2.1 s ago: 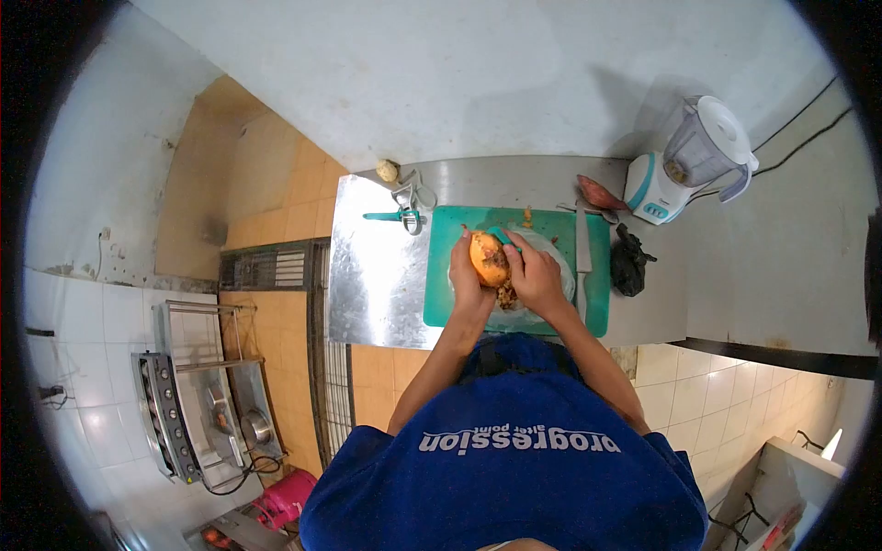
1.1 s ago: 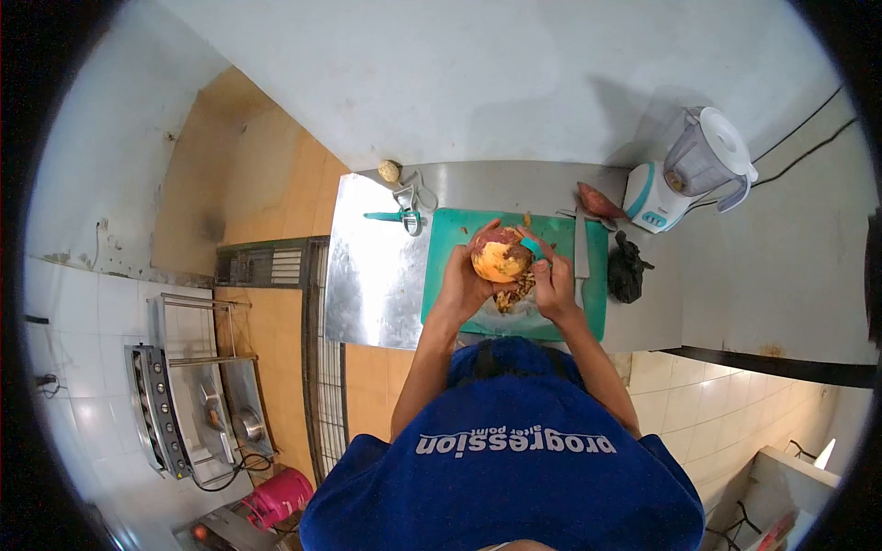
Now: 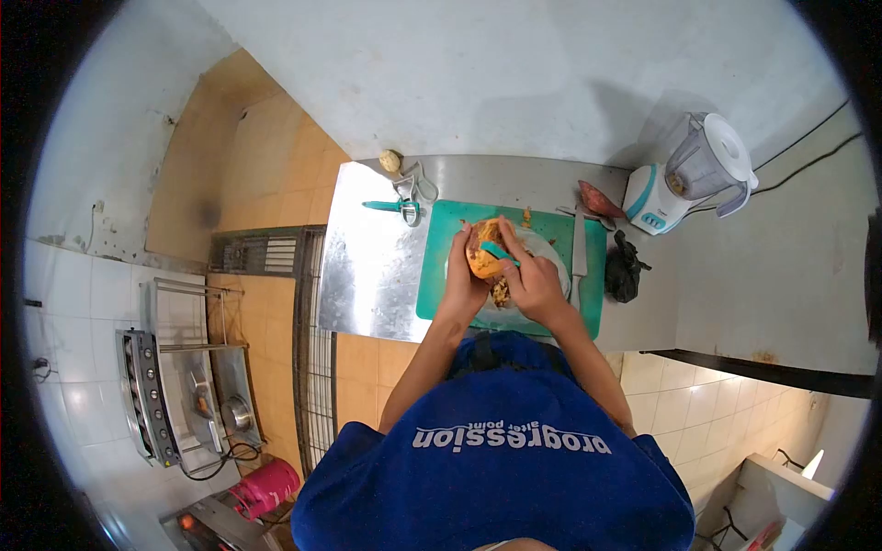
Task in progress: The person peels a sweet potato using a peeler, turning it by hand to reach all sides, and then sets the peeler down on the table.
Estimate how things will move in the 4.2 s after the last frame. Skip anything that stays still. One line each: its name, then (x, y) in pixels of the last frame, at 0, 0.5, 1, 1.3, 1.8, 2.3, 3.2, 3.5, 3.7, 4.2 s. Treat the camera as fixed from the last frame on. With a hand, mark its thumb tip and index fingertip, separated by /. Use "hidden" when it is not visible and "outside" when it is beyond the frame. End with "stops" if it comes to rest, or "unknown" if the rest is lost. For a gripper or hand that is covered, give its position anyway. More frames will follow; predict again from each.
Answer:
partly peeled orange sweet potato: (485, 248) (472, 240) (471, 237) (470, 236) (469, 235) (470, 236) (477, 238) (475, 240) (473, 241) (480, 248)
teal plastic peeler: (495, 251) (489, 240) (488, 233) (493, 227) (493, 231) (489, 231) (495, 226) (492, 239) (491, 230) (494, 244)
left hand: (464, 224)/(492, 219) (443, 227)/(466, 216) (444, 224)/(462, 217) (446, 223)/(458, 216) (444, 221)/(458, 217) (444, 223)/(461, 218) (445, 223)/(457, 213) (444, 221)/(464, 213) (443, 220)/(464, 214) (460, 219)/(478, 220)
right hand: (505, 256)/(505, 215) (493, 248)/(497, 213) (490, 242)/(492, 212) (491, 240)/(487, 219) (490, 242)/(485, 227) (492, 242)/(488, 223) (499, 240)/(497, 214) (499, 248)/(504, 205) (496, 241)/(497, 216) (505, 249)/(506, 211)

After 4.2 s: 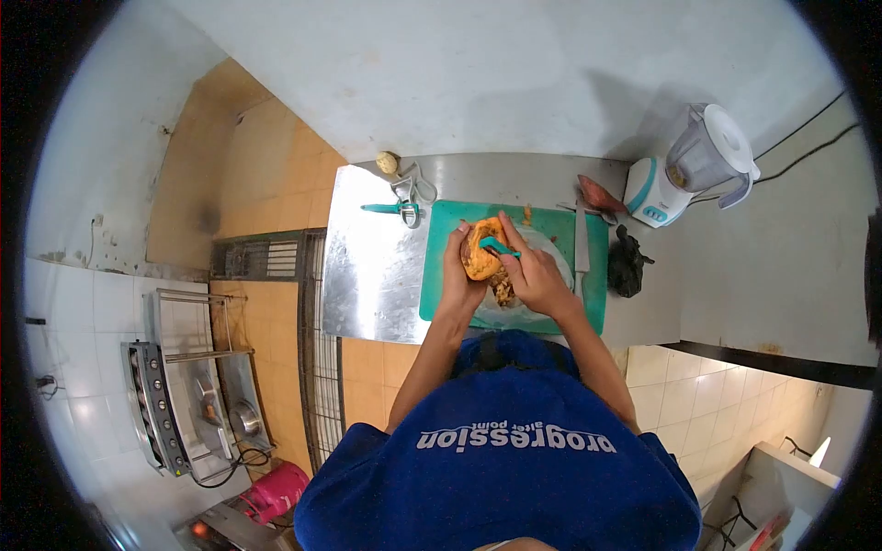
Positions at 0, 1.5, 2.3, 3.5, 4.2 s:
teal plastic peeler: (495, 245) (503, 232) (515, 230) stops
right hand: (507, 250)/(506, 211) (507, 241)/(510, 204) (520, 239)/(525, 209) (518, 239)/(511, 214) (516, 246)/(519, 219)

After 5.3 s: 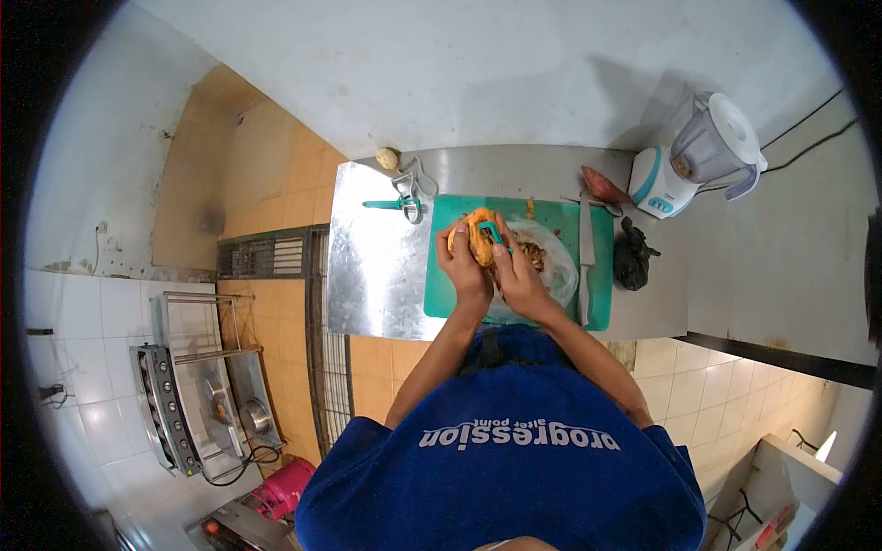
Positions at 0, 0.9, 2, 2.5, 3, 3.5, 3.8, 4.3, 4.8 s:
partly peeled orange sweet potato: (481, 237) (475, 239) (480, 270) (487, 269) (494, 268) (491, 270) (493, 269) (489, 267) (486, 265)
teal plastic peeler: (492, 231) (488, 229) (514, 245) (509, 247) (519, 241) (509, 254) (515, 241) (506, 250) (508, 244)
left hand: (457, 224)/(461, 222) (447, 222)/(455, 220) (458, 238)/(482, 238) (469, 240)/(483, 241) (471, 239)/(484, 241) (474, 242)/(481, 248) (476, 240)/(480, 248) (472, 239)/(475, 251) (469, 235)/(475, 244)
right hand: (497, 242)/(502, 212) (493, 238)/(497, 205) (517, 259)/(522, 221) (512, 258)/(510, 226) (526, 249)/(518, 222) (517, 259)/(509, 232) (518, 251)/(506, 236) (513, 255)/(501, 232) (513, 248)/(499, 230)

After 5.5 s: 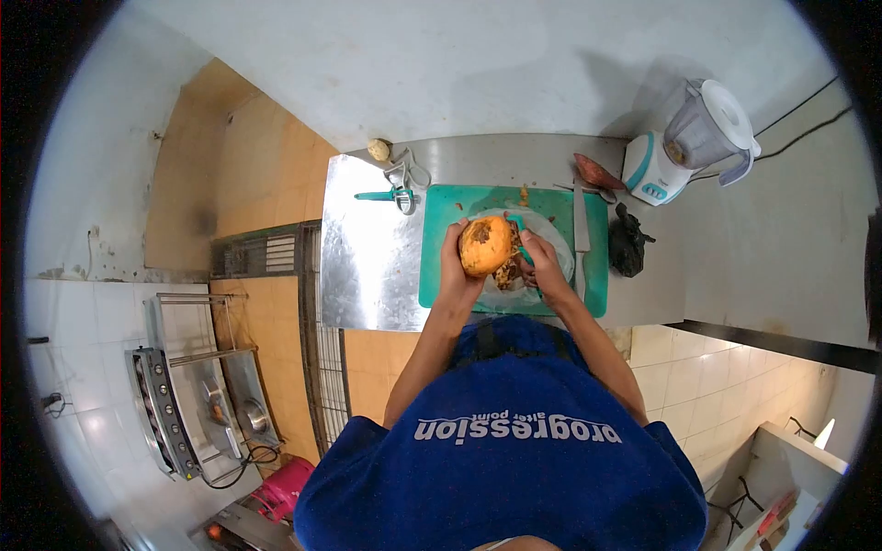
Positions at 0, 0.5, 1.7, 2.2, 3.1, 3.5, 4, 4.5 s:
teal plastic peeler: (518, 226) (511, 233) (500, 241) (524, 230) (518, 221) (499, 230) (504, 228) (508, 229)
left hand: (458, 218)/(479, 216) (458, 223)/(477, 219) (481, 248)/(481, 228) (514, 272)/(499, 224) (509, 265)/(498, 219) (505, 260)/(481, 219) (509, 252)/(482, 213) (513, 253)/(490, 212)
right hand: (523, 232)/(507, 228) (508, 245)/(502, 240) (507, 244)/(500, 227) (527, 232)/(519, 227) (521, 224)/(512, 216) (506, 233)/(498, 226) (521, 221)/(509, 220) (519, 227)/(508, 221)

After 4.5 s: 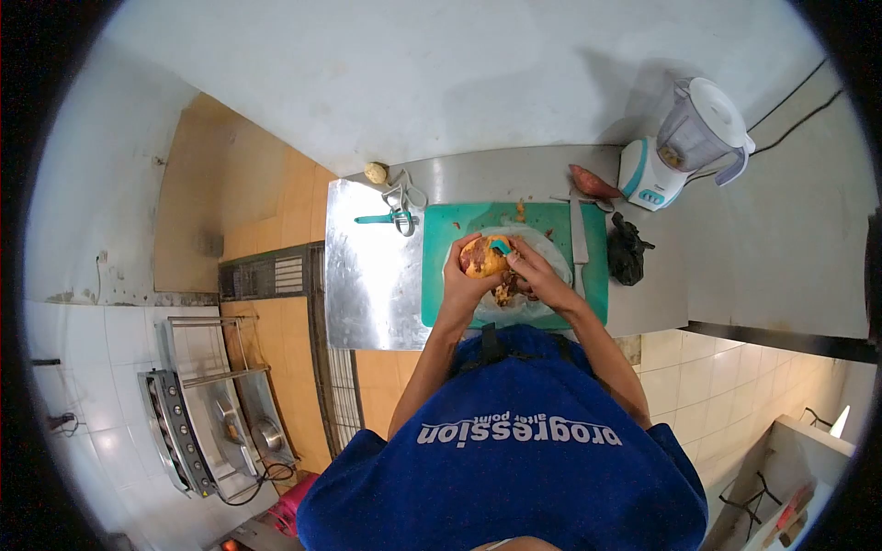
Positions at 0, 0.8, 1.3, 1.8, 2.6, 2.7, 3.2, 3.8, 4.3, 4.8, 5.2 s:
partly peeled orange sweet potato: (484, 256) (492, 255) (495, 257) (492, 257) (492, 255) (491, 254) (489, 254) (478, 253) (464, 268) (476, 269) (472, 265)
teal plastic peeler: (502, 248) (521, 246) (526, 243) (523, 242) (522, 241) (521, 242) (518, 242) (526, 238) (520, 256) (505, 265) (494, 272)
left hand: (507, 272)/(483, 233) (501, 259)/(472, 236) (506, 264)/(475, 233) (508, 268)/(477, 232) (510, 266)/(478, 230) (509, 265)/(478, 231) (509, 266)/(477, 232) (493, 264)/(465, 233) (470, 265)/(459, 245) (473, 260)/(479, 247) (473, 267)/(475, 238)
right hand: (511, 246)/(503, 239) (531, 239)/(513, 247) (533, 239)/(517, 248) (529, 240)/(513, 247) (525, 239)/(513, 247) (526, 239)/(511, 244) (523, 240)/(514, 242) (514, 242)/(507, 238) (517, 277)/(527, 252) (511, 272)/(511, 241) (497, 276)/(495, 242)

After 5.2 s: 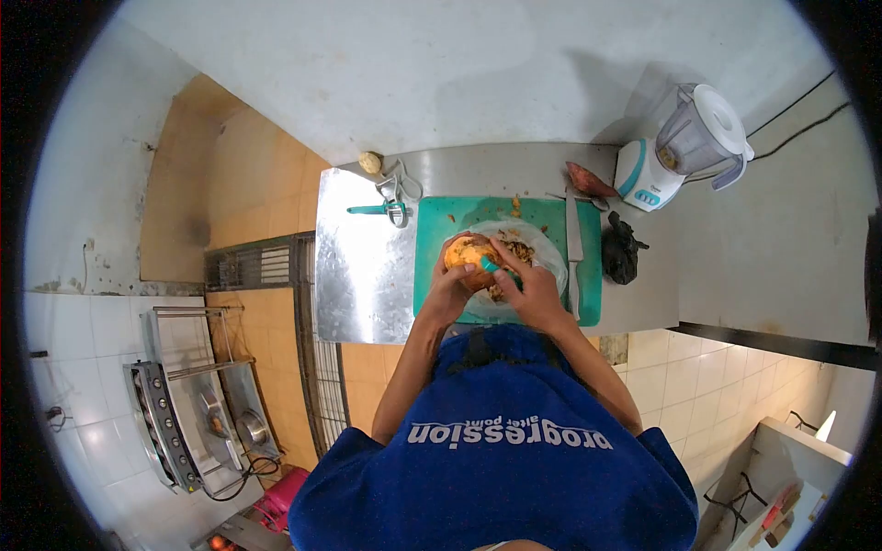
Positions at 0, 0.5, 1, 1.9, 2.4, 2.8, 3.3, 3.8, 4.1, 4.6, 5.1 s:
partly peeled orange sweet potato: (470, 259) (477, 258) (486, 256) (490, 250) (488, 250) (488, 246) (486, 246) (486, 246) stops
teal plastic peeler: (492, 266) (502, 247) (495, 268) (497, 267) (496, 270) (498, 262) (498, 264) (496, 262) (497, 261) (502, 255) (518, 228)
left hand: (472, 261)/(473, 232) (478, 253)/(468, 225) (507, 290)/(483, 221) (512, 278)/(490, 221) (511, 276)/(487, 221) (512, 270)/(489, 219) (511, 271)/(486, 218) (509, 268)/(483, 218) (509, 269)/(484, 219) (496, 252)/(471, 213) (495, 254)/(469, 209)
right hand: (496, 271)/(494, 236) (508, 255)/(499, 228) (498, 271)/(507, 224) (500, 273)/(512, 224) (498, 277)/(508, 226) (503, 269)/(511, 224) (502, 270)/(509, 221) (499, 268)/(506, 222) (499, 270)/(509, 219) (505, 262)/(510, 220) (522, 233)/(517, 226)

